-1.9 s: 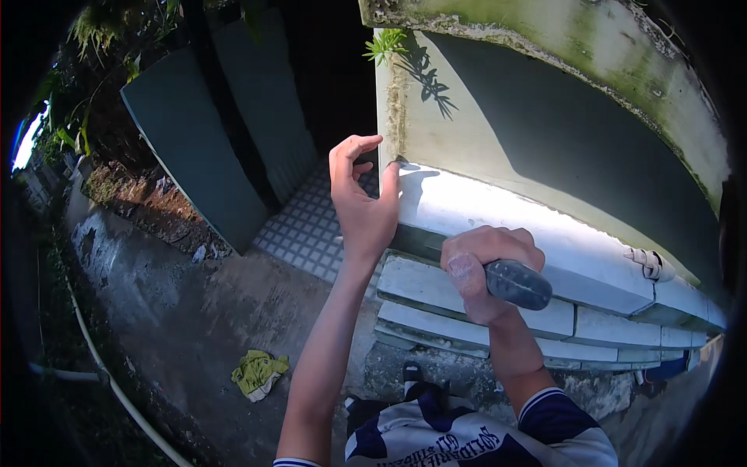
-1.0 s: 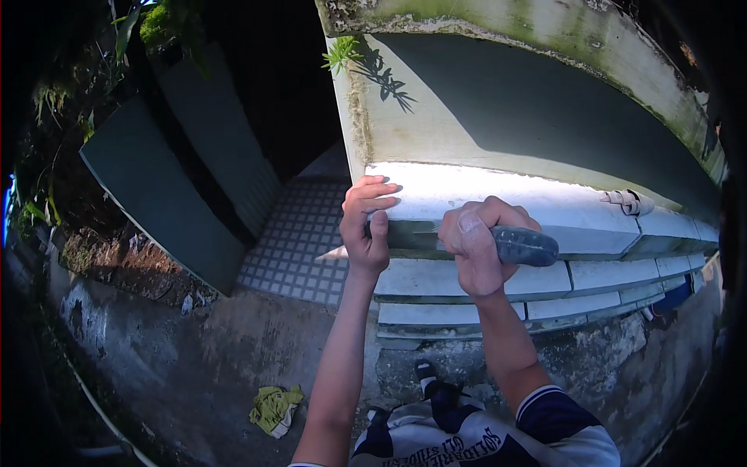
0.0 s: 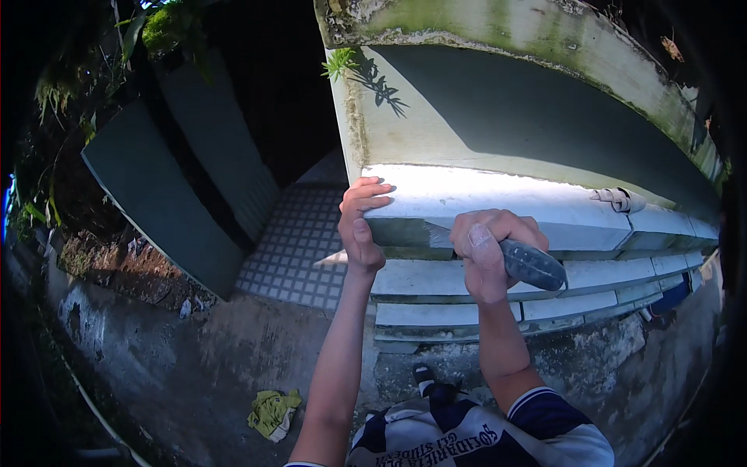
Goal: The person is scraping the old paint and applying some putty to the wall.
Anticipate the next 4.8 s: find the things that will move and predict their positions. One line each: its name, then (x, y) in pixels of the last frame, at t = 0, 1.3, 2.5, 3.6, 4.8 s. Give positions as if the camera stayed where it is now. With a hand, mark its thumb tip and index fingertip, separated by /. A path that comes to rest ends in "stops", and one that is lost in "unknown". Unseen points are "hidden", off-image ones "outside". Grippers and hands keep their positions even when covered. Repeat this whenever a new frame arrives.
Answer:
putty knife with dark handle: (511, 257) (521, 280) (529, 257) (535, 270) (539, 267)
right hand: (495, 238)/(496, 262) (504, 262)/(503, 277) (509, 230)/(508, 255) (504, 239)/(502, 256) (507, 233)/(508, 267)

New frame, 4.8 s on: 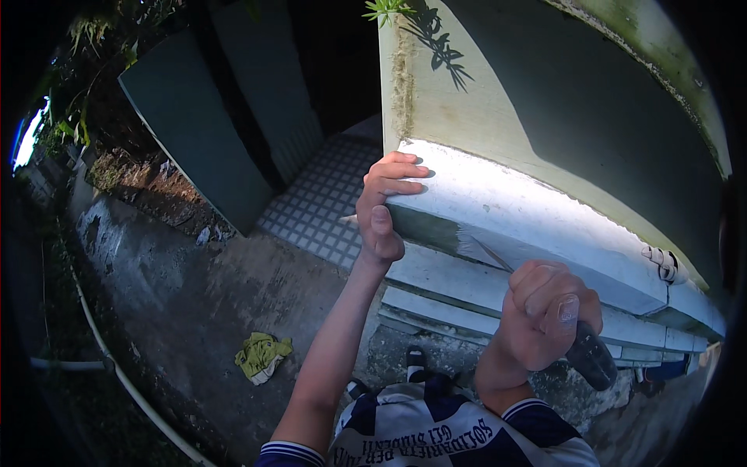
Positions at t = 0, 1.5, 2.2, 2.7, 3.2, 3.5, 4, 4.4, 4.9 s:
putty knife with dark handle: (570, 336) (552, 303) (568, 324) (561, 327) (529, 291) (561, 335) (558, 340) (526, 286) (549, 333)
right hand: (551, 282)/(537, 318) (542, 284)/(533, 307) (540, 290)/(528, 313) (549, 290)/(536, 307) (512, 262)/(505, 289) (540, 295)/(526, 320) (537, 292)/(524, 312) (501, 259)/(501, 283) (532, 288)/(519, 310)

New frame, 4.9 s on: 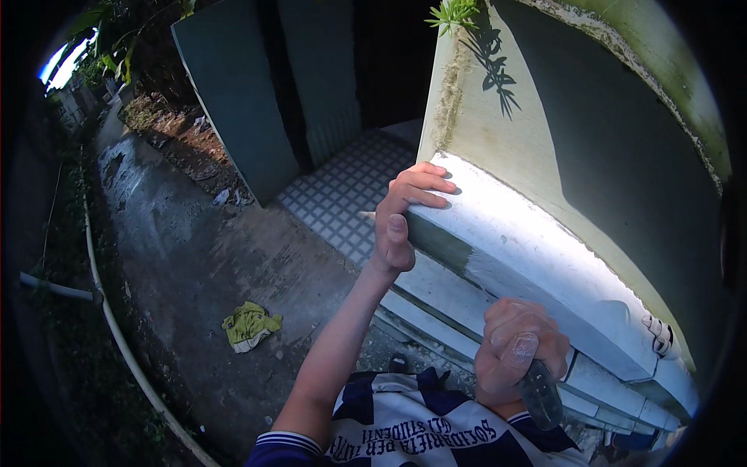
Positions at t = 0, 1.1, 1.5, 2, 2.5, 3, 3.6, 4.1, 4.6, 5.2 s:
putty knife with dark handle: (535, 381) (543, 389) (546, 378) (538, 380) (535, 364) (534, 367) (509, 355) (512, 358) (527, 393) (518, 352)
right hand: (531, 332)/(513, 349) (532, 347)/(516, 355) (529, 333)/(516, 351) (525, 350)/(511, 348) (522, 329)/(508, 341) (526, 333)/(510, 339) (494, 323)/(493, 335) (510, 338)/(502, 346) (524, 351)/(513, 359) (495, 313)/(496, 332)

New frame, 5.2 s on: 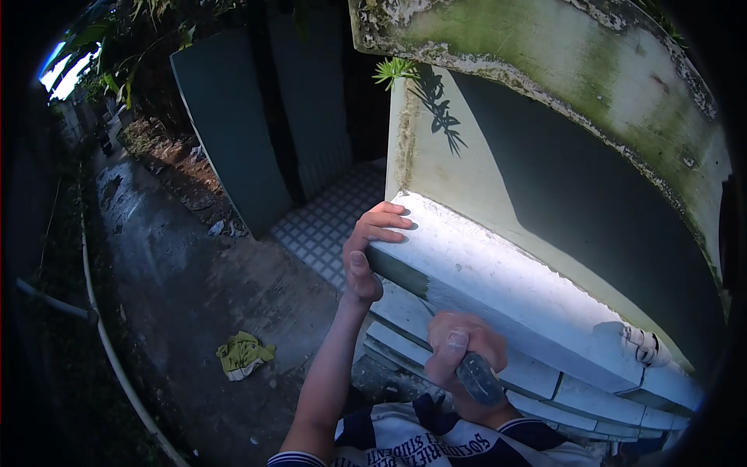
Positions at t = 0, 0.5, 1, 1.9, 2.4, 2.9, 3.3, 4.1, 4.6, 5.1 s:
putty knife with dark handle: (474, 372) (473, 399) (465, 420) (479, 409) (479, 414) (489, 406) (495, 391) (453, 393) (455, 418) (429, 415)
left hand: (357, 255)/(400, 237) (365, 255)/(409, 239) (365, 256)/(411, 240) (364, 259)/(406, 239) (364, 259)/(408, 239) (361, 258)/(407, 238) (363, 258)/(408, 239) (400, 306)/(412, 269) (434, 316)/(393, 261) (411, 362)/(403, 322)
right hand: (449, 336)/(453, 353) (473, 369)/(456, 381) (460, 379)/(454, 384) (466, 383)/(461, 388) (469, 382)/(461, 389) (477, 371)/(473, 383) (476, 345)/(472, 364) (435, 364)/(438, 379) (447, 412)/(447, 412) (426, 396)/(435, 406)

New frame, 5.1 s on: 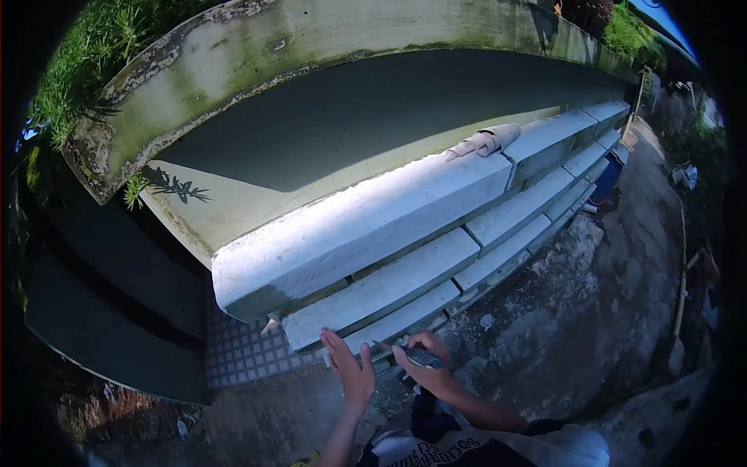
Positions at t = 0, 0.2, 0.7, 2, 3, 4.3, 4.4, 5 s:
putty knife with dark handle: (417, 356) (387, 367) (321, 401) (340, 413) (347, 405) (343, 409) (340, 407) (348, 406)
rolled gray sandpaper: (486, 142) (486, 142) (486, 142) (506, 119) (331, 299) (369, 264) (366, 268) (458, 238)
left hand: (362, 346)/(324, 333) (355, 366)/(342, 357) (343, 411)/(343, 409) (349, 414)/(353, 428) (357, 405)/(360, 416) (354, 407)/(356, 421) (354, 405)/(357, 419) (358, 401)/(359, 413)
right hand: (396, 350)/(410, 347) (383, 378)/(388, 366) (420, 319)/(416, 306) (517, 129)/(513, 115) (325, 319)/(310, 294) (359, 281)/(355, 252) (352, 288)/(351, 256) (440, 247)/(454, 218)

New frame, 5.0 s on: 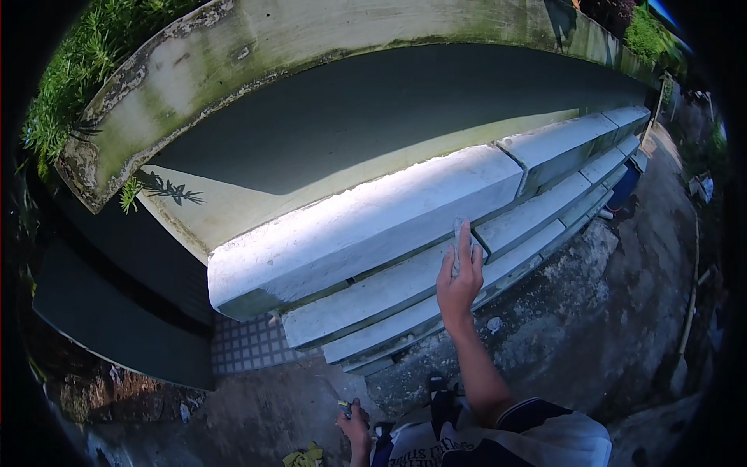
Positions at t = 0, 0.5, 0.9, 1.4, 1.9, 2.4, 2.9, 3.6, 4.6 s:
putty knife with dark handle: (344, 404) (359, 402) (352, 400) (323, 411) (318, 407) (327, 407) (318, 417) (321, 414) (230, 359)
rolled gray sandpaper: (465, 245) (341, 299) (461, 242) (313, 306) (335, 300) (325, 304) (330, 333) (354, 313) (363, 229)
left hand: (355, 400)/(354, 411) (367, 397)/(367, 409) (366, 398)/(367, 410) (336, 408)/(333, 421) (329, 405)/(326, 417) (338, 405)/(334, 418) (327, 412)/(327, 424) (330, 411)/(330, 423) (258, 354)/(255, 369)
right hand: (445, 254)/(462, 225) (338, 316)/(328, 285) (442, 253)/(457, 221) (317, 320)/(306, 294) (336, 309)/(317, 283) (323, 316)/(308, 289) (324, 361)/(327, 306) (352, 325)/(346, 302) (347, 251)/(359, 236)

